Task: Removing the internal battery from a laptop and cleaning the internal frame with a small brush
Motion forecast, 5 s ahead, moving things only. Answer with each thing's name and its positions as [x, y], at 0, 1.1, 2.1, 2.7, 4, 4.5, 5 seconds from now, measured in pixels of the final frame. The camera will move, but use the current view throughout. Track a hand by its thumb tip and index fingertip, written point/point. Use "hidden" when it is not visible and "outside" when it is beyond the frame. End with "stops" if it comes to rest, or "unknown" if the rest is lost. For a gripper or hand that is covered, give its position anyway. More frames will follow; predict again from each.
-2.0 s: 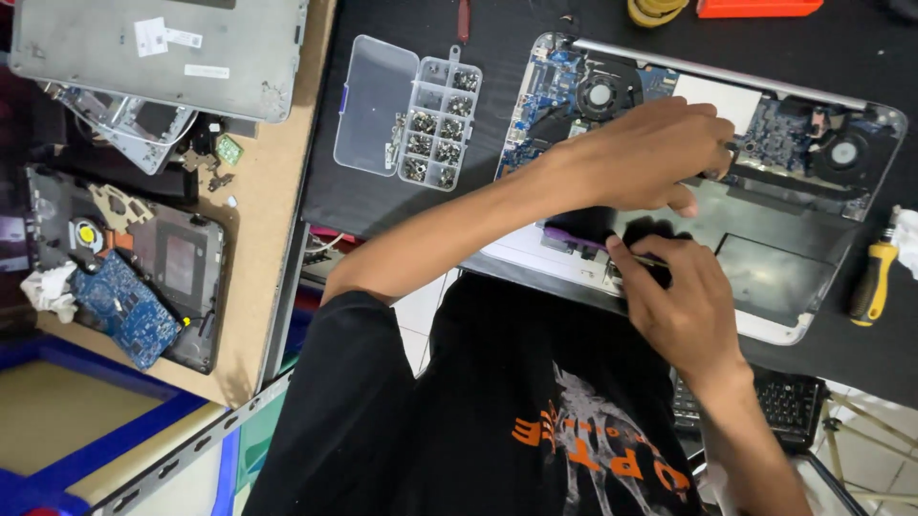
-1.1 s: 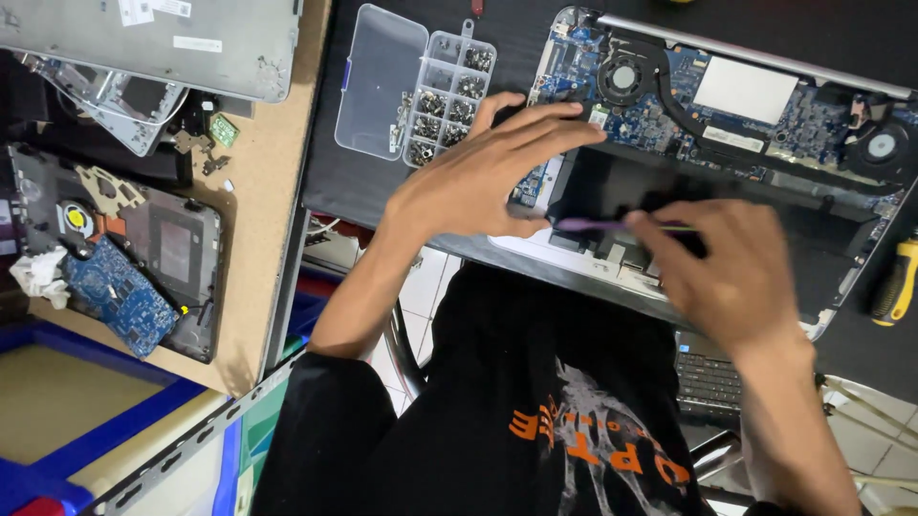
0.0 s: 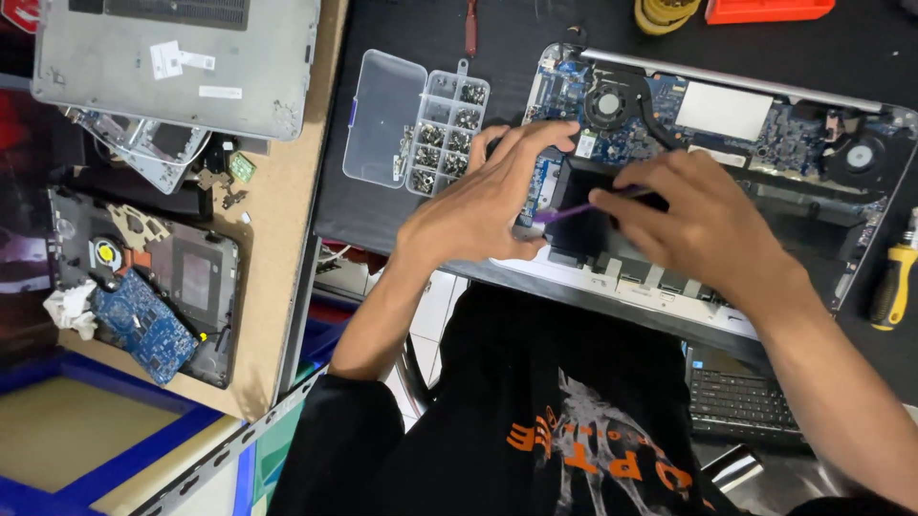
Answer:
purple toothbrush: [591, 206] [682, 169] [673, 239] [700, 244] [711, 191] [655, 163] [681, 254]
left hand: [537, 248]/[572, 126] [538, 249]/[583, 142] [542, 249]/[593, 151] [543, 246]/[591, 154] [539, 246]/[585, 154] [533, 249]/[580, 142] [541, 241]/[588, 148]
right hand: [623, 193]/[605, 183] [684, 197]/[678, 206] [720, 230]/[719, 232] [752, 243]/[746, 239] [735, 212]/[730, 199] [650, 189]/[660, 181] [717, 251]/[711, 253]

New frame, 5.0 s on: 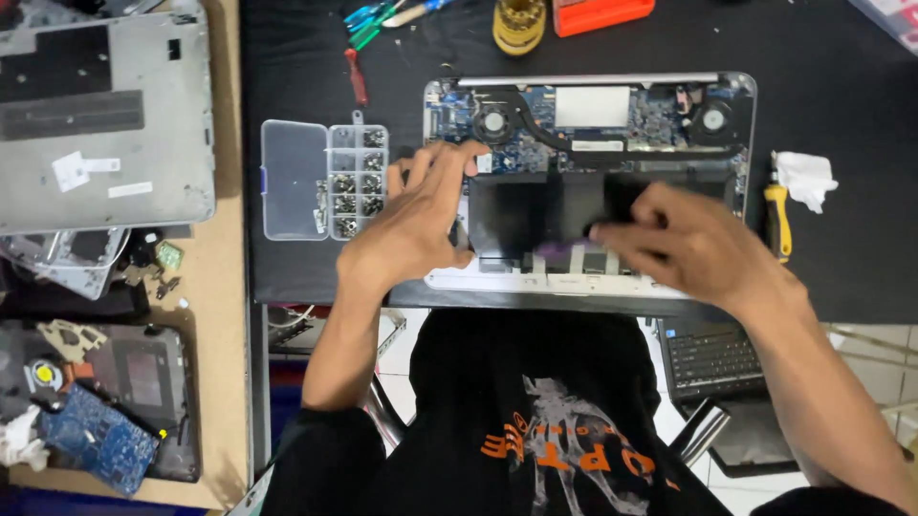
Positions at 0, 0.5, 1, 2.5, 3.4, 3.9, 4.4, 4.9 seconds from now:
purple toothbrush: [591, 241] [646, 238] [699, 166] [609, 242] [592, 109] [579, 97] [683, 234] [781, 210]
left hand: [469, 259]/[485, 167] [471, 259]/[490, 167] [467, 260]/[491, 166] [611, 261]/[616, 248] [588, 140]/[613, 143] [609, 145]/[619, 143] [693, 239]/[682, 215] [578, 219]/[581, 186]
right hand: [620, 231]/[615, 233] [676, 235]/[673, 217] [714, 189]/[709, 174] [594, 279]/[608, 279] [692, 233]/[691, 228] [688, 236]/[685, 231] [685, 263]/[689, 243] [810, 215]/[810, 212]

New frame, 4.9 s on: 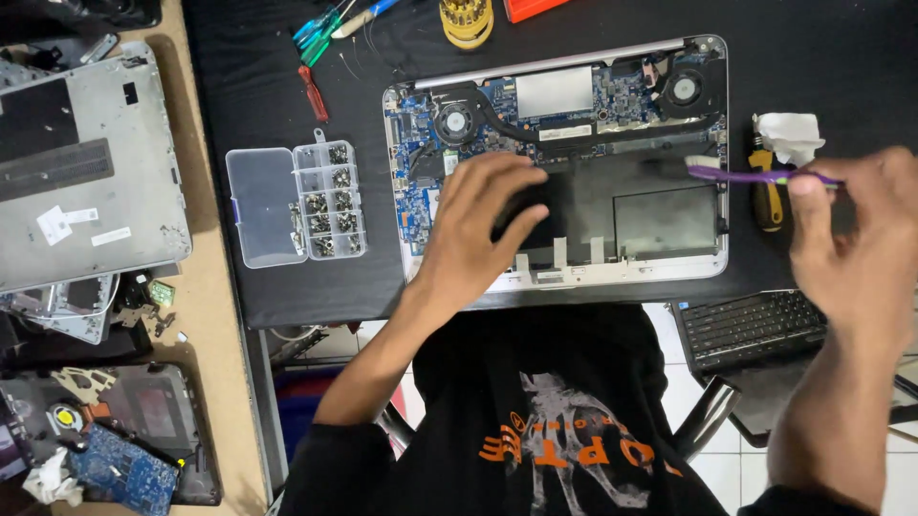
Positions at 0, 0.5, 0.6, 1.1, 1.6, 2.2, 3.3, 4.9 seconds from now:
purple toothbrush: [767, 176] [689, 168] [732, 126] [713, 129] [765, 138] [811, 150] hidden [822, 95]
black plastic insulating sheet: [581, 205] [581, 205] [581, 205] [581, 205] [581, 205] [584, 208] [591, 228] [581, 210]
left hand: [547, 214]/[546, 180] [587, 250]/[578, 171] [586, 266]/[575, 169] [583, 269]/[585, 170] [586, 269]/[594, 178] [582, 268]/[580, 163] [554, 253]/[609, 186] [587, 264]/[594, 160]
right hand: [797, 180]/[799, 176] [718, 154]/[727, 165] [765, 128]/[750, 146] [737, 122]/[741, 142] [776, 133]/[793, 148] [834, 135]/[836, 153] unknown

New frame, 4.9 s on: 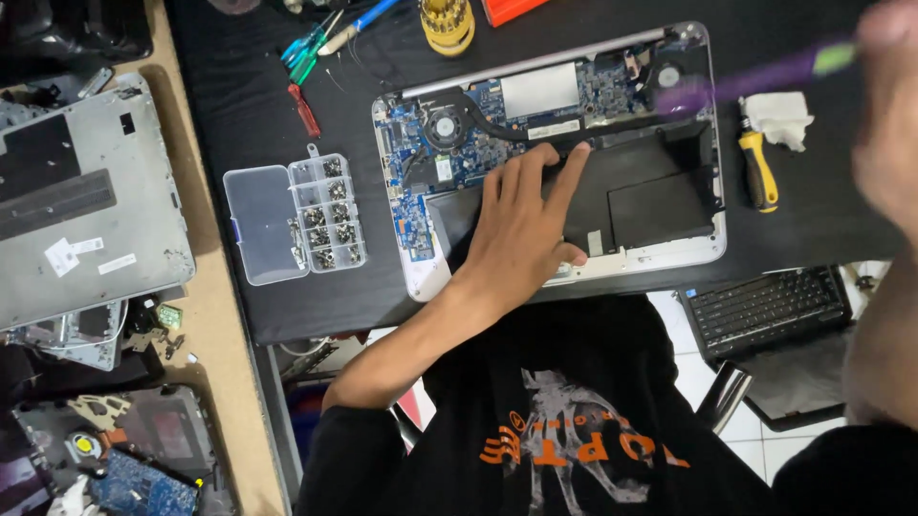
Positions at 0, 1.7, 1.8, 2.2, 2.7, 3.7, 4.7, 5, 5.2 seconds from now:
purple toothbrush: [803, 67] [869, 152] [865, 153] [847, 156] [690, 158] [811, 188] [776, 209] [763, 202] [753, 186]
left hand: [584, 254]/[582, 150] [567, 244]/[595, 167] [565, 242]/[596, 169] [577, 251]/[591, 154] [602, 262]/[589, 145] [606, 256]/[585, 150] stops
right hand: [897, 82]/[873, 25] [900, 124]/[900, 146] unknown

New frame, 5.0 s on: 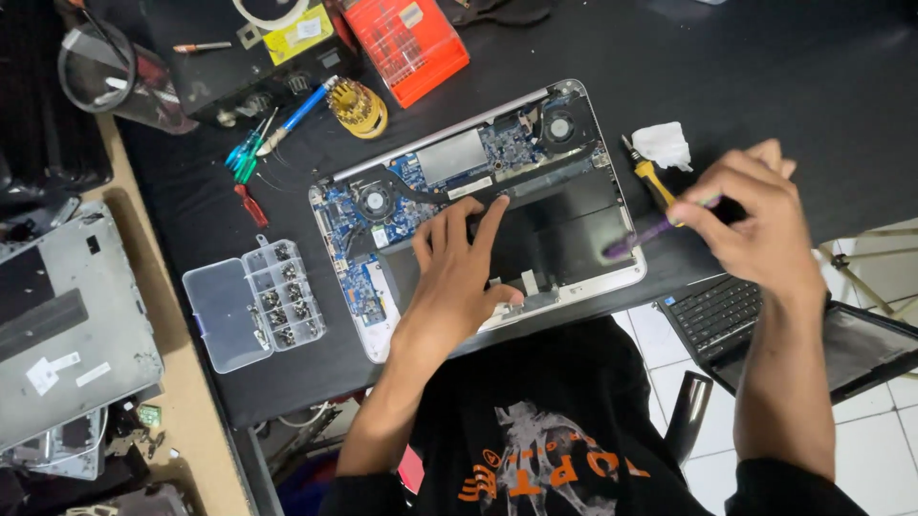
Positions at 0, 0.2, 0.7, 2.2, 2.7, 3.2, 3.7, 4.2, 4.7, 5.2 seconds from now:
purple toothbrush: [667, 224] [652, 212] [632, 188] [612, 179] [559, 225] [531, 221] [490, 241] [502, 226] [479, 208] [451, 244]
left hand: [532, 295]/[503, 204] [533, 292]/[503, 203] [535, 292]/[501, 201] [459, 286]/[439, 252] [413, 273]/[420, 253] [434, 333]/[378, 261] [428, 339]/[367, 256] [432, 340]/[369, 257] [429, 346]/[367, 256] [425, 351]/[355, 259]
right hand: [681, 199]/[685, 205] [669, 181]/[664, 200] [633, 187]/[643, 189] [635, 149]/[648, 169] [566, 191]/[582, 197] [531, 213]/[547, 211] [497, 220]/[503, 216] [514, 214]/[518, 217] [492, 198]/[498, 202] [461, 234]/[468, 232]

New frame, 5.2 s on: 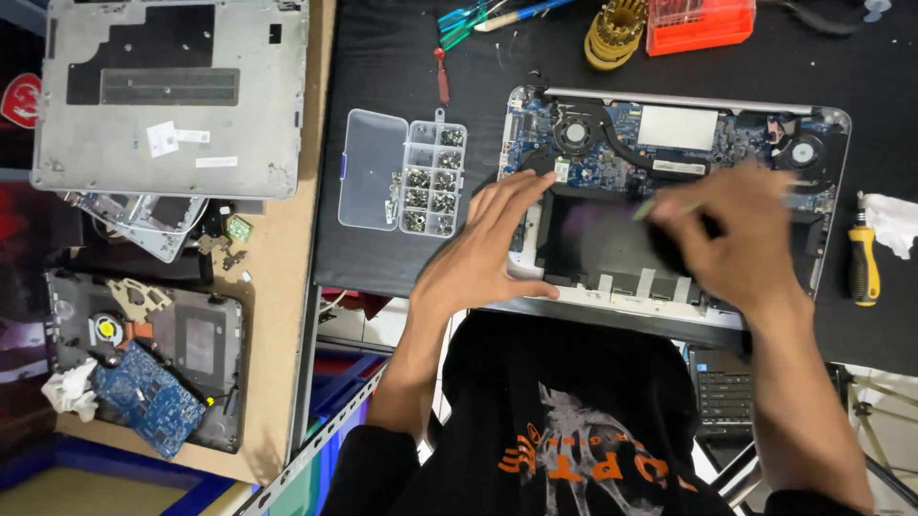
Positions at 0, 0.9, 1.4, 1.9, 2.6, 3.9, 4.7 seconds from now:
purple toothbrush: [638, 211] [623, 204] [717, 160] [655, 253] [601, 265] [645, 227] [683, 256]
left hand: [561, 299]/[552, 178] [558, 292]/[546, 182] [558, 291]/[548, 185] [559, 289]/[549, 185] [561, 292]/[550, 187] [562, 287]/[551, 191] [567, 283]/[568, 189]
right hand: [661, 206]/[664, 207] [637, 228]/[629, 213] [731, 174]/[724, 180] [676, 253]/[669, 241] [630, 268]/[624, 263] [657, 243]/[649, 232] [699, 268]/[687, 261]

